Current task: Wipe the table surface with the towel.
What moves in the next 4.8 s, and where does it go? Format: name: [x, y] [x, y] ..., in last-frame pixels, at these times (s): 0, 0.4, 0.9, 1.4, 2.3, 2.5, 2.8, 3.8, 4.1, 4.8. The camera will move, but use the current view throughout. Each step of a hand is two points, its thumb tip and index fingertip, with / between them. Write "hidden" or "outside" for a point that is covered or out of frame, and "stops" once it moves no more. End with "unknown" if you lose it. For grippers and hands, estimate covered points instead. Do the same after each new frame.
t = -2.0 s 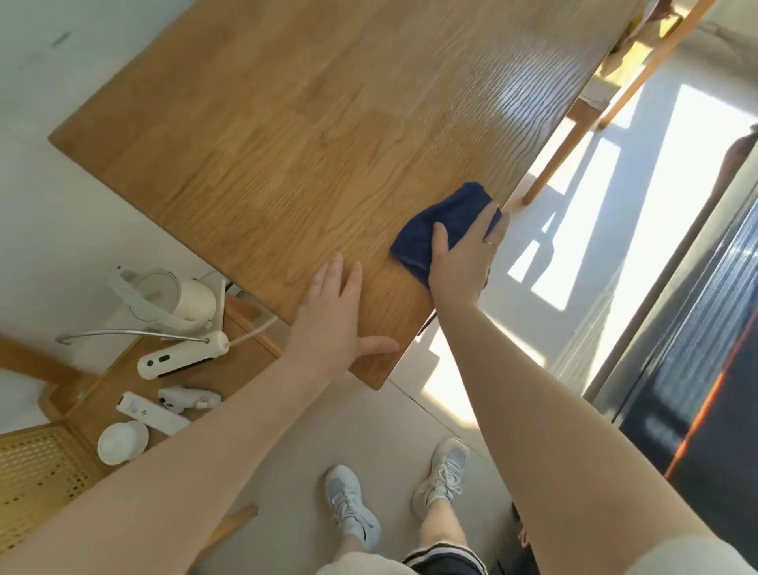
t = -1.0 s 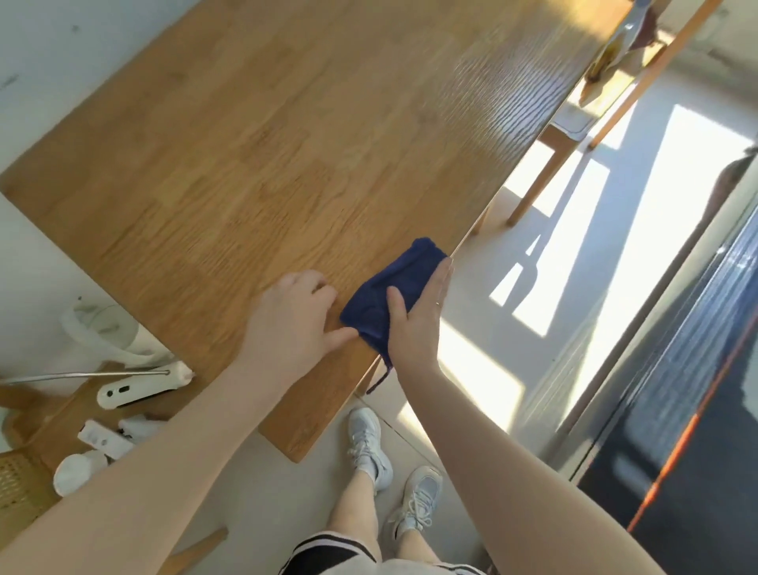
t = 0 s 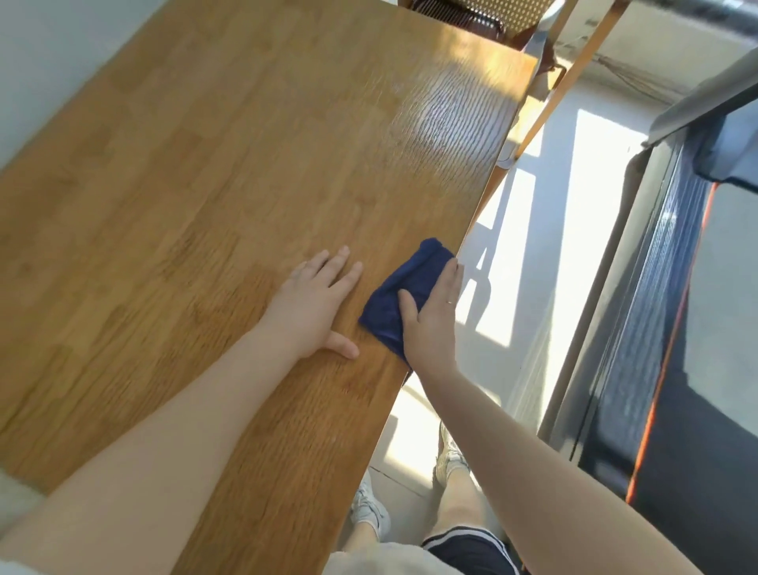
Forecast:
dark blue towel: [405, 295] [439, 219] [453, 196] [455, 191] [486, 120] [500, 82] [453, 60] [392, 32] [408, 40] [327, 13]
left hand: [364, 349]/[363, 253] [365, 351]/[361, 251] [435, 269]/[408, 168] [459, 265]/[431, 157] [467, 98]/[445, 52] [456, 70]/[415, 24] [448, 83]/[390, 21] [449, 75]/[372, 27] [451, 72]/[372, 25] [329, 12]/outside
right hand: [405, 285]/[454, 254] [442, 208]/[486, 186] [453, 184]/[494, 157] [456, 181]/[495, 160] [490, 112]/[525, 87] [499, 68]/[529, 46] [447, 54]/[434, 19] [388, 24]/[364, 1] [402, 37]/[379, 9] [321, 2]/outside

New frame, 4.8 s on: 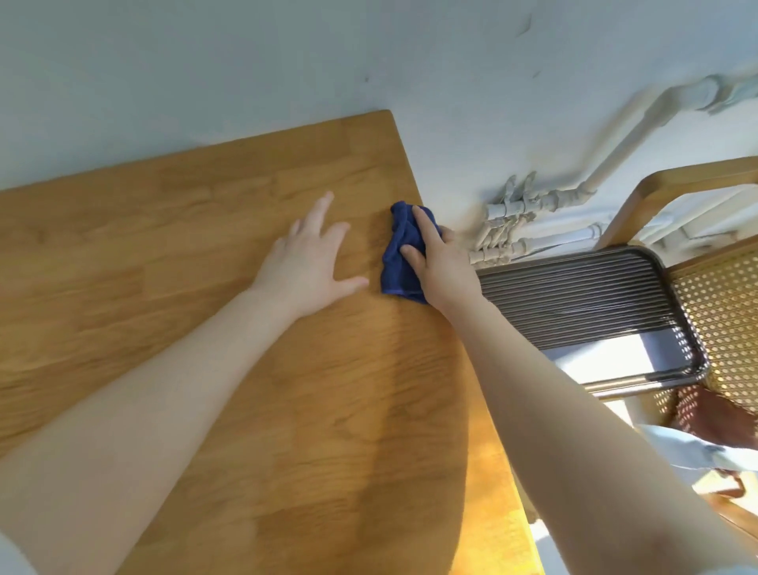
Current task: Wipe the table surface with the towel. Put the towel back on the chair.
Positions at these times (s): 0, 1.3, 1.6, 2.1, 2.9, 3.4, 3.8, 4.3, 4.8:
dark blue towel: [407, 253] [378, 147] [404, 211] [418, 303] [444, 401] [485, 519] [347, 542] outside outside
left hand: [370, 279]/[348, 218] [355, 255]/[351, 150] [356, 256]/[351, 149] [354, 253]/[327, 155] [418, 541]/[384, 424] [405, 565]/[383, 426] outside/[236, 530] outside outside
right hand: [404, 242]/[418, 204] [371, 134]/[379, 104] [393, 200]/[420, 158] [404, 297]/[438, 244] [432, 411]/[459, 340] outside/[430, 537] outside outside outside

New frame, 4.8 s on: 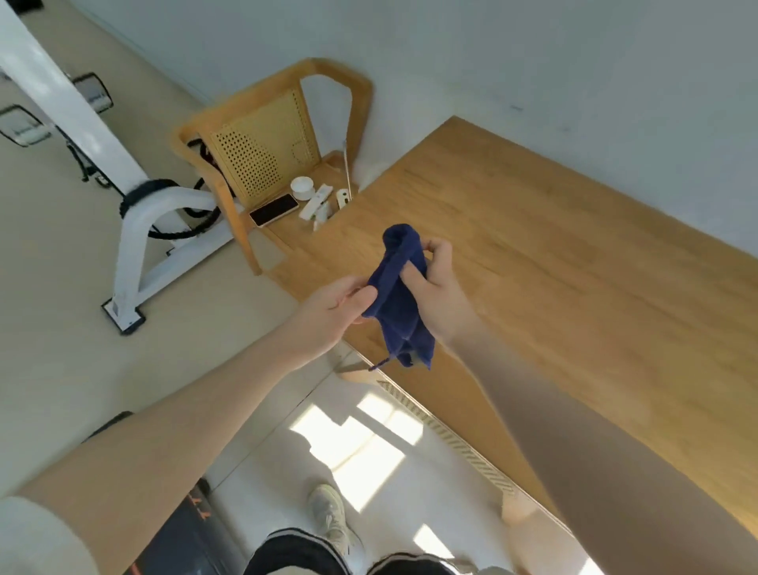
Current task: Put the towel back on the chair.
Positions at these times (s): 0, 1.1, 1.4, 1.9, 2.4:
dark blue towel: [399, 294] [185, 83] [164, 72] [198, 76] [250, 111]
left hand: [376, 289]/[393, 289] [127, 53]/[138, 58] [119, 34]/[124, 36] [160, 30]/[168, 40] [233, 77]/[238, 83]
right hand: [400, 257]/[410, 248] [229, 66]/[226, 75] [231, 67]/[227, 67] [241, 76]/[244, 81] [269, 107]/[272, 110]

